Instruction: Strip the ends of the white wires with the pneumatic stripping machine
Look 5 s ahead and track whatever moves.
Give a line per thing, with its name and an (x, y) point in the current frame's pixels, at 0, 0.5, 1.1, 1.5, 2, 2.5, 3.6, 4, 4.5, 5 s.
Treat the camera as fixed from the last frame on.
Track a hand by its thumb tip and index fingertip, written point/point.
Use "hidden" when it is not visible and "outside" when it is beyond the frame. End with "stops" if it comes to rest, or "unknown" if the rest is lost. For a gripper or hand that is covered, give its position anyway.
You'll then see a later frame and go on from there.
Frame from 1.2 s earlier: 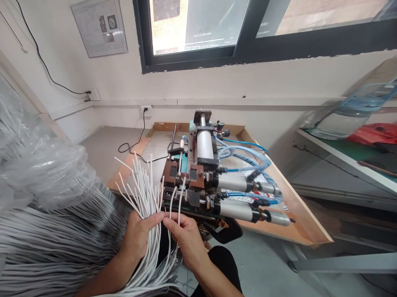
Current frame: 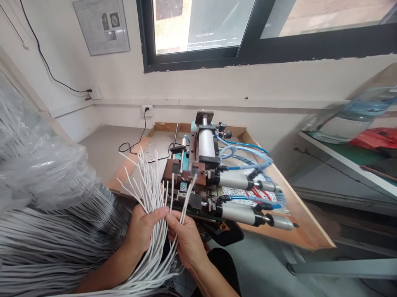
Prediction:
large bundle of white wires: (157, 219) (154, 216) (157, 218) (154, 215) (155, 211) (159, 216) (160, 227) (155, 231) (157, 236) (155, 238)
small bunch of stripped white wires: (182, 219) (190, 226) (184, 221) (190, 222) (191, 218) (186, 221) (190, 218) (192, 226) (185, 221) (190, 239)
left hand: (167, 209)/(166, 204) (163, 205)/(163, 202) (167, 207)/(166, 202) (162, 200)/(160, 194) (164, 194)/(162, 189) (169, 201)/(166, 198) (173, 219)/(173, 214) (165, 222)/(164, 217) (169, 233)/(170, 224) (165, 228)/(165, 226)
right hand: (168, 214)/(166, 221) (177, 214)/(172, 221) (168, 214)/(165, 216) (177, 209)/(176, 213) (180, 204)/(181, 209) (171, 211)/(168, 215) (176, 206)/(171, 209) (177, 213)/(174, 216) (174, 209)/(171, 218) (175, 227)/(171, 233)

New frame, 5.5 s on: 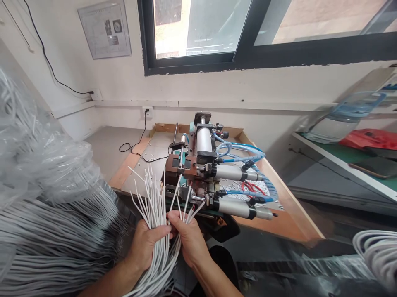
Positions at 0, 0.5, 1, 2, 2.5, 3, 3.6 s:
large bundle of white wires: (159, 233) (158, 229) (159, 229) (155, 217) (158, 213) (159, 216) (158, 213)
small bunch of stripped white wires: (185, 221) (190, 220) (186, 217) (192, 218) (191, 212) (189, 223) (193, 214)
left hand: (171, 227)/(170, 221) (168, 220)/(167, 220) (169, 222)/(168, 221) (164, 204)/(165, 203) (169, 201)/(169, 201) (173, 208)/(172, 208) (171, 200)/(167, 199)
right hand: (171, 213)/(169, 219) (180, 209)/(176, 215) (174, 209)/(172, 213) (179, 209)/(177, 211) (178, 202)/(176, 210) (174, 216)/(170, 218) (179, 206)/(179, 212)

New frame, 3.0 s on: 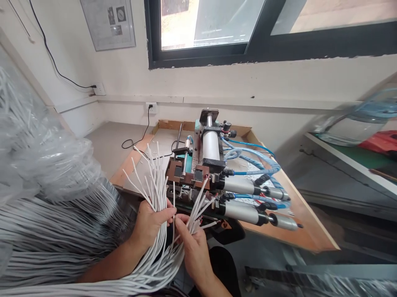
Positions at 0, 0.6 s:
small bunch of stripped white wires: (191, 227) (195, 218)
left hand: (175, 210)/(174, 211) (172, 202)/(169, 200)
right hand: (176, 219)/(171, 221) (181, 208)/(181, 214)

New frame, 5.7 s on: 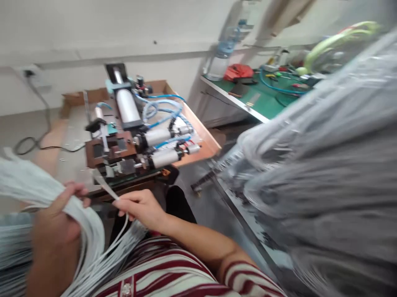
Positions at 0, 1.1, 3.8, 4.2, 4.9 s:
large bundle of white wires: (84, 223) (80, 210) hidden hidden (201, 239)
small bunch of stripped white wires: hidden hidden (248, 220) (253, 223) (265, 229)
single white wire: (115, 196) (111, 188) hidden hidden hidden
left hand: (86, 184)/(76, 185) (85, 189)/(86, 184) unknown
right hand: (119, 203)/(115, 210) (111, 194)/(109, 202) (245, 212)/(248, 213) (250, 214)/(252, 217) (257, 220)/(258, 224)

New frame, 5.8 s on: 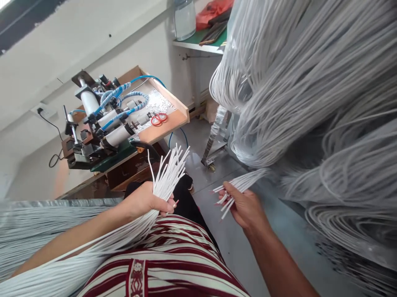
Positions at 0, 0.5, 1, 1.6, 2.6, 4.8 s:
large bundle of white wires: (155, 202) (178, 211) (184, 213) (181, 213) (182, 214) hidden
small bunch of stripped white wires: (239, 186) (238, 190) (235, 192) (235, 192) (233, 192) hidden
left hand: (176, 210)/(174, 204) (200, 221)/(196, 214) (204, 225)/(200, 218) (199, 226)/(197, 218) (200, 229)/(197, 221) unknown
right hand: (222, 182)/(226, 187) (221, 186)/(220, 190) (215, 191)/(213, 194) stops

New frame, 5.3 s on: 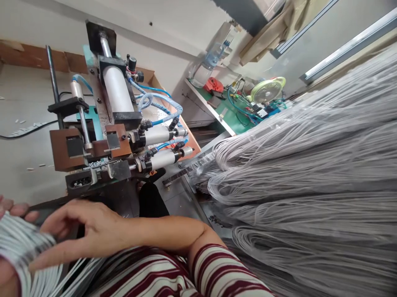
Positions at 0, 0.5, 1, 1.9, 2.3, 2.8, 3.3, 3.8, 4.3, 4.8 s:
large bundle of white wires: hidden (75, 259) (87, 264) (69, 269) (70, 266) (66, 266) (67, 264) (75, 262) (71, 258) (71, 255)
single white wire: hidden hidden (102, 217) (108, 197) (124, 188) (103, 211) (100, 213) (89, 214) (119, 198) (114, 192)

